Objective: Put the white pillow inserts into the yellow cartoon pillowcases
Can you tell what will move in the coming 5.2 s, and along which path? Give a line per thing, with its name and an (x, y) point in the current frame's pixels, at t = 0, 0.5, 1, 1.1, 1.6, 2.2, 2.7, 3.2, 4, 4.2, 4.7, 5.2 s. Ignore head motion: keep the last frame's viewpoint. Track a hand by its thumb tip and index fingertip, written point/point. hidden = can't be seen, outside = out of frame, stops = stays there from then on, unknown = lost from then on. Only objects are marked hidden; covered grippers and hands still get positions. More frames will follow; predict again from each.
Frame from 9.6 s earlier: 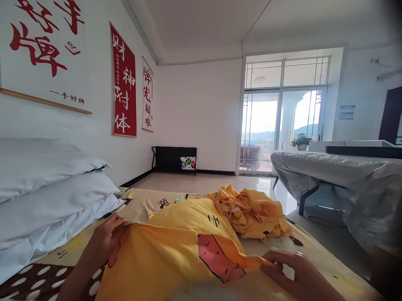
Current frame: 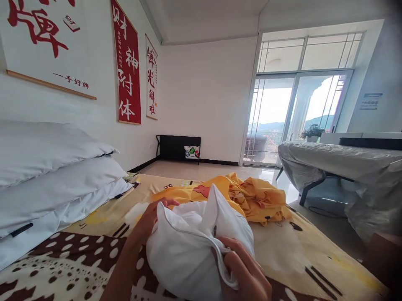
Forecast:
yellow cartoon pillowcase: (188, 195) (188, 195) (188, 195) (188, 195) (188, 195) (195, 211) (194, 209) (196, 211) (194, 209) (193, 209) (192, 206) (194, 205)
white pillow insert: (200, 247) (219, 262) (227, 262) (227, 262) (222, 265) (222, 270) (218, 270) (220, 272) (219, 272) (222, 273) (225, 262) (235, 257)
right hand: (223, 258)/(219, 269) (245, 249)/(240, 254) (238, 218)/(237, 211) (237, 217)/(236, 203) (223, 243)/(224, 252) (212, 268)/(209, 271) (209, 247)/(203, 248) (213, 241)/(202, 232) (208, 241)/(202, 223) (212, 245)/(191, 235) (201, 228)/(198, 227) (217, 218)/(213, 216)

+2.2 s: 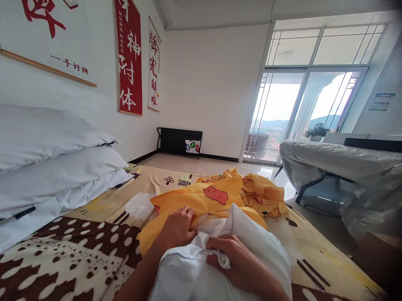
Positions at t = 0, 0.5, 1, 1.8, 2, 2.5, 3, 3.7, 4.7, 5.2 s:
yellow cartoon pillowcase: (195, 203) (194, 201) (195, 202) (191, 201) (190, 200) (187, 198) (190, 198) (185, 201) (183, 206) (193, 201)
white pillow insert: (220, 259) (216, 258) (218, 260) (217, 260) (219, 261) (222, 251) (232, 247) (239, 249) (241, 248) (250, 243)
left hand: (194, 230)/(194, 221) (191, 216)/(193, 213) (191, 222)/(194, 217) (188, 220)/(190, 219) (188, 217)/(187, 221) (190, 212)/(193, 208) (182, 209)/(185, 202) (204, 220)/(203, 220) (197, 224)/(202, 224) (199, 226)/(204, 222)
right hand: (210, 257)/(207, 260) (208, 237)/(202, 238) (212, 232)/(201, 222) (207, 231)/(202, 215) (211, 236)/(190, 225) (200, 219)/(197, 218) (216, 210)/(213, 208) (233, 210)/(229, 208) (202, 262)/(199, 234) (225, 220)/(227, 213)

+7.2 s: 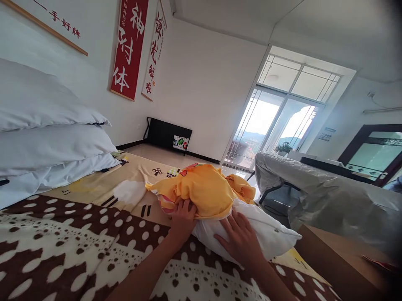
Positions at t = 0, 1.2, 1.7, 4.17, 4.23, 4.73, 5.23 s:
yellow cartoon pillowcase: (196, 191) (188, 192) (182, 195) (183, 190) (184, 190) (187, 198) (184, 205)
white pillow insert: (242, 230) (236, 228) (215, 228) (194, 234) (194, 234) (195, 238) (202, 230)
left hand: (194, 212)/(193, 209) (193, 217)/(192, 212) (196, 223)/(190, 224) (179, 197)/(184, 202) (180, 197)/(184, 202) (192, 206)/(192, 208) (213, 229)/(214, 222)
right hand: (218, 234)/(219, 219) (233, 247)/(227, 230) (234, 205)/(235, 197) (206, 230)/(196, 217) (206, 230)/(194, 215) (205, 221)/(196, 214) unknown

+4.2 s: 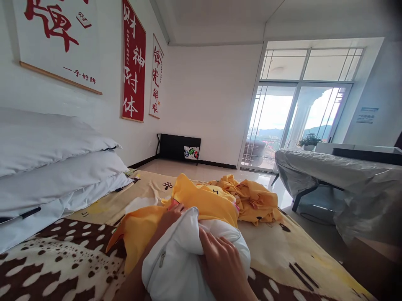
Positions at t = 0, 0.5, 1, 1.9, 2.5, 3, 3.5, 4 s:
yellow cartoon pillowcase: (185, 205) (184, 214) (182, 222) (172, 207) (173, 198) (170, 207) (177, 216) (158, 190)
white pillow insert: (193, 255) (200, 260) (207, 250) (218, 233) (215, 236) (216, 235) (226, 232) (181, 224)
left hand: (182, 213)/(187, 217) (189, 223)/(189, 225) (214, 248)/(215, 241) (184, 223)/(192, 229) (183, 212)/(188, 211) (185, 217)/(190, 223) (207, 230)/(207, 240) (155, 198)/(152, 203)
right hand: (207, 250)/(193, 232) (210, 239)/(200, 231) unknown

